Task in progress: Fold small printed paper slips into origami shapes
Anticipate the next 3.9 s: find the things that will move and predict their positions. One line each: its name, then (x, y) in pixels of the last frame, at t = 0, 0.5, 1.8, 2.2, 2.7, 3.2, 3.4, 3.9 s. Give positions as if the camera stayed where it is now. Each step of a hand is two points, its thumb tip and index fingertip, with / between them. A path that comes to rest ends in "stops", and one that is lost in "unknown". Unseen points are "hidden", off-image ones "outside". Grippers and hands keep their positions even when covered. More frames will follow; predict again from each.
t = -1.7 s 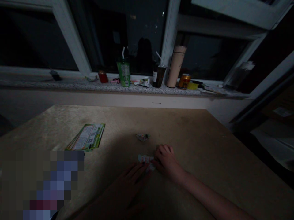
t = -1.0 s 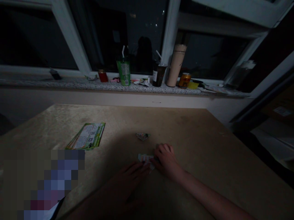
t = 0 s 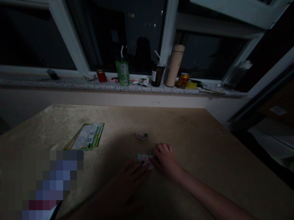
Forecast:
left hand: (144, 207)/(153, 173) (146, 212)/(154, 172) (147, 204)/(152, 168) stops
right hand: (151, 158)/(152, 156) (151, 158)/(153, 156) (152, 176)/(145, 167) (154, 176)/(145, 166) (155, 176)/(147, 166) (153, 175)/(146, 167) (155, 171)/(147, 163) (157, 166)/(149, 160)

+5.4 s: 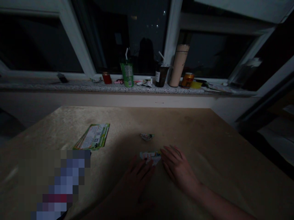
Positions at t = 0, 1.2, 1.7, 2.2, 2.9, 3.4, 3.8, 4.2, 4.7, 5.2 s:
small printed paper slip: (151, 158) (151, 158) (151, 163) (149, 165) (151, 167) (151, 167) (152, 164) (149, 165) stops
left hand: (155, 206)/(159, 168) (140, 184)/(148, 162) (142, 176)/(148, 158) (143, 170)/(149, 159) (143, 170)/(151, 169) (147, 174)/(150, 169) (147, 167)/(150, 167) (145, 164)/(148, 167) (147, 164)/(148, 165) (145, 166)/(149, 161)
right hand: (165, 161)/(159, 156) (160, 174)/(154, 166) (157, 189)/(151, 182) (154, 193)/(147, 185) (158, 176)/(154, 171) (159, 177)/(154, 171) (157, 173)/(159, 170) (150, 172)/(153, 166) (151, 165)/(152, 164) (152, 164)/(154, 162)

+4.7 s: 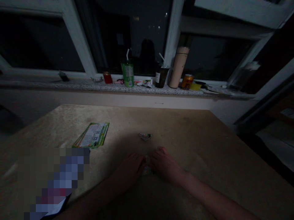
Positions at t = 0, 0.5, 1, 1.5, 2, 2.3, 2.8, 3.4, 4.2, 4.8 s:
left hand: (145, 163)/(146, 165) (143, 165)/(147, 160) (155, 210)/(153, 173) (156, 211)/(152, 172) (154, 206)/(153, 168) (153, 206)/(152, 168) (152, 206)/(152, 165) (154, 206)/(155, 167) (159, 203)/(157, 165) (154, 198)/(157, 165)
right hand: (149, 165)/(150, 164) (149, 164)/(152, 161) (150, 163)/(151, 161) (150, 162)/(152, 161) (149, 161)/(152, 160) (149, 160)/(152, 160) (150, 161)/(152, 161) (159, 163)/(166, 168) (156, 164)/(165, 168) (159, 167)/(165, 166)

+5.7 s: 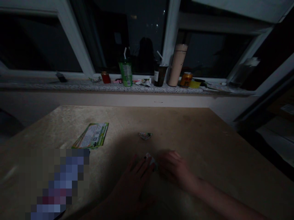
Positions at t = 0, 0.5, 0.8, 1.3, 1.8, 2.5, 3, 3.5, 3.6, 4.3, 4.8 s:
left hand: (155, 200)/(157, 165) (145, 195)/(153, 165) (143, 198)/(151, 166) (142, 196)/(149, 166) (139, 191)/(147, 166) (129, 188)/(139, 166) (136, 185)/(143, 167) (132, 180)/(139, 166) (132, 182)/(138, 167) (143, 160)/(142, 157) (144, 161)/(150, 159)
right hand: (161, 168)/(156, 165) (160, 173)/(153, 165) (161, 171)/(153, 166) (157, 174)/(151, 167) (158, 172)/(152, 167) (159, 172)/(152, 167) (160, 172)/(152, 167) (160, 172)/(155, 169) (159, 173)/(154, 168) (161, 172)/(155, 167) (158, 170)/(158, 169)

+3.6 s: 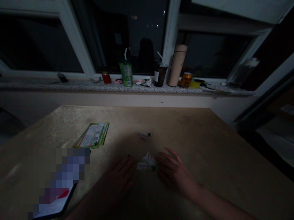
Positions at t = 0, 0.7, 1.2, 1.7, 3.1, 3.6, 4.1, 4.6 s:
small printed paper slip: (147, 163) (148, 162) (153, 161) (151, 159) (157, 165) (157, 166) (153, 161) (153, 166)
left hand: (132, 181)/(138, 166) (144, 159)/(143, 157) (144, 161)/(150, 159) (148, 169)/(154, 168) (146, 170)/(158, 165) (145, 172)/(155, 162) (147, 167)/(149, 159) (146, 162)/(146, 157)
right hand: (159, 172)/(154, 168) (161, 172)/(155, 166) (158, 170)/(158, 169) (158, 168)/(158, 168) (159, 168)/(153, 165) (158, 166)/(153, 164) (159, 161)/(156, 153) (159, 162)/(152, 156)

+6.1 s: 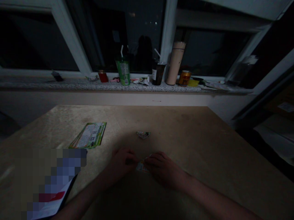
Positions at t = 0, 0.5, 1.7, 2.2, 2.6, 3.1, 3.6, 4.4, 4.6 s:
small printed paper slip: (142, 166) (144, 163) (144, 162) (142, 165) (142, 167) (141, 167) (140, 167) (145, 158) (149, 161)
left hand: (136, 162)/(138, 164) (134, 170)/(144, 169) (147, 193)/(146, 171) (145, 187)/(142, 165) (143, 188)/(140, 164) (140, 193)/(140, 165) (138, 185)/(137, 164) (143, 182)/(150, 158) (145, 186)/(152, 161)
right hand: (150, 172)/(143, 169) (150, 172)/(142, 167) (145, 174)/(141, 165) (145, 181)/(141, 164) (144, 180)/(141, 164) (145, 181)/(141, 164) (145, 181)/(140, 164) (154, 166)/(147, 162) (155, 166)/(151, 153)

